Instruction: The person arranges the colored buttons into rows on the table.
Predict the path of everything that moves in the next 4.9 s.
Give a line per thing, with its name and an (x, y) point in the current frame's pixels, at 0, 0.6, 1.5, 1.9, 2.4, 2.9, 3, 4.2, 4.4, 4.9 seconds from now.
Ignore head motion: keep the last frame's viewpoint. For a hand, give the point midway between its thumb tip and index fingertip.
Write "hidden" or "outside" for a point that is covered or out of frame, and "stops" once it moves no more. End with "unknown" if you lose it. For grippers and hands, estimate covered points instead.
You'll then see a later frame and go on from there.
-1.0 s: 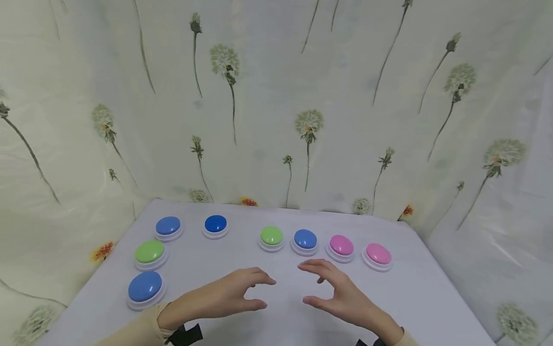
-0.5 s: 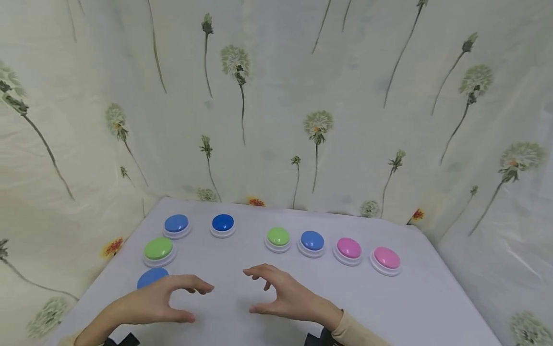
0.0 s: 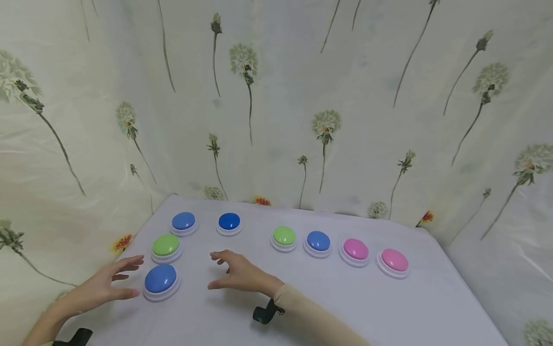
light blue push button: (162, 282) (161, 283) (171, 280) (190, 274) (223, 275) (262, 271) (269, 270) (286, 271) (286, 272) (280, 273)
left hand: (159, 269) (169, 278) (177, 274) (195, 268) (228, 270) (266, 266) (272, 264) (287, 268) (287, 268) (284, 263)
right hand: (222, 266) (187, 274) (190, 275) (209, 269) (240, 270) (277, 267) (283, 265) (299, 270) (299, 270) (302, 263)

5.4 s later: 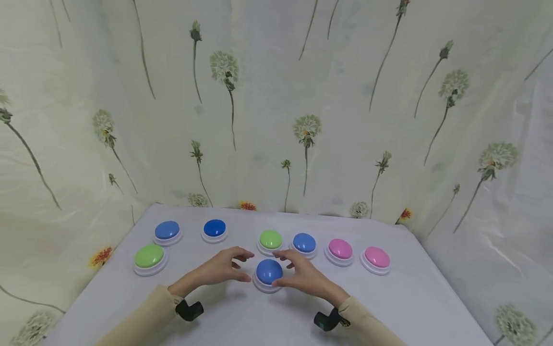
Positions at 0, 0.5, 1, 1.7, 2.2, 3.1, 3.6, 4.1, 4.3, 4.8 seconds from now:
dark blue push button: (214, 230) (214, 230) (214, 230) (214, 229) (215, 231) (215, 228) (223, 231) (239, 252) (247, 254) (281, 265)
left hand: (264, 262) (241, 244) (223, 231) (219, 229) (221, 230) (223, 228) (231, 232) (245, 252) (253, 255) (286, 266)
right hand: (283, 264) (261, 246) (249, 231) (238, 228) (231, 233) (235, 227) (243, 231) (259, 251) (268, 254) (299, 263)

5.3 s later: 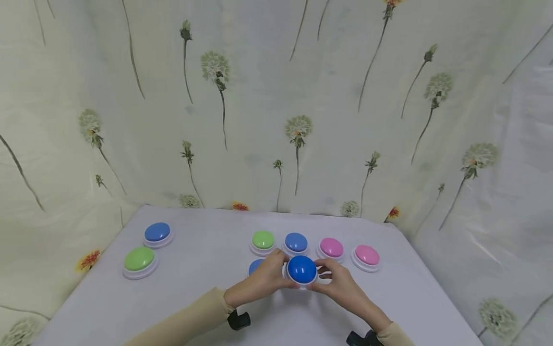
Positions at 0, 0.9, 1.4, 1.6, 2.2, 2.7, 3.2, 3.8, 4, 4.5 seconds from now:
left hand: (306, 269) (300, 276) (301, 269) (298, 268) (271, 280) (229, 291) (177, 283) (129, 259) (130, 260) (147, 261)
right hand: (318, 270) (315, 278) (313, 264) (309, 262) (285, 269) (251, 282) (211, 278) (183, 266) (178, 262) (163, 263)

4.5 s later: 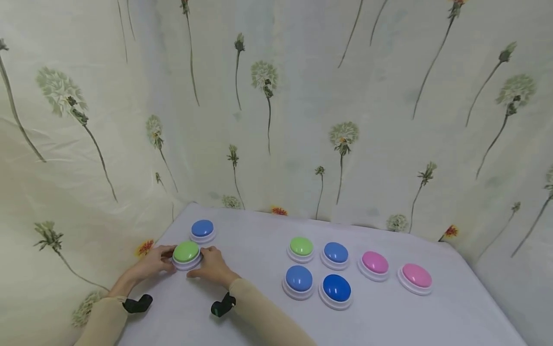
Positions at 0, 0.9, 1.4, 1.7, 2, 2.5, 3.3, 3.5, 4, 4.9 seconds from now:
green push button: (186, 254) (193, 255) (214, 256) (235, 262) (265, 273) (312, 291) (381, 294) (386, 295) (384, 299) (383, 299)
left hand: (193, 255) (202, 256) (220, 257) (241, 264) (269, 275) (315, 293) (383, 293) (391, 295) (385, 301) (387, 301)
right hand: (207, 259) (214, 256) (233, 256) (254, 262) (283, 274) (331, 293) (399, 298) (404, 299) (402, 300) (395, 299)

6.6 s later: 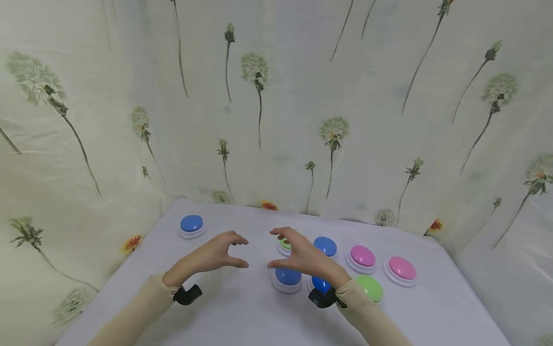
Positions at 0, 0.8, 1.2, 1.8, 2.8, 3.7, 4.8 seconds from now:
light blue push button: (192, 226) (192, 226) (192, 225) (191, 225) (197, 237) (215, 231) (294, 262)
left hand: (260, 251) (198, 223) (202, 228) (203, 226) (208, 236) (225, 232) (302, 264)
right hand: (280, 246) (242, 227) (229, 231) (224, 234) (217, 237) (234, 232) (310, 264)

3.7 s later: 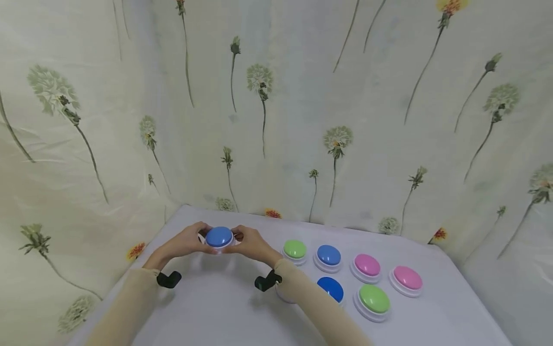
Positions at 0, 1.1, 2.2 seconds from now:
light blue push button: (219, 238) (300, 270) hidden
left hand: (229, 239) (307, 271) unknown
right hand: (238, 239) (315, 272) unknown

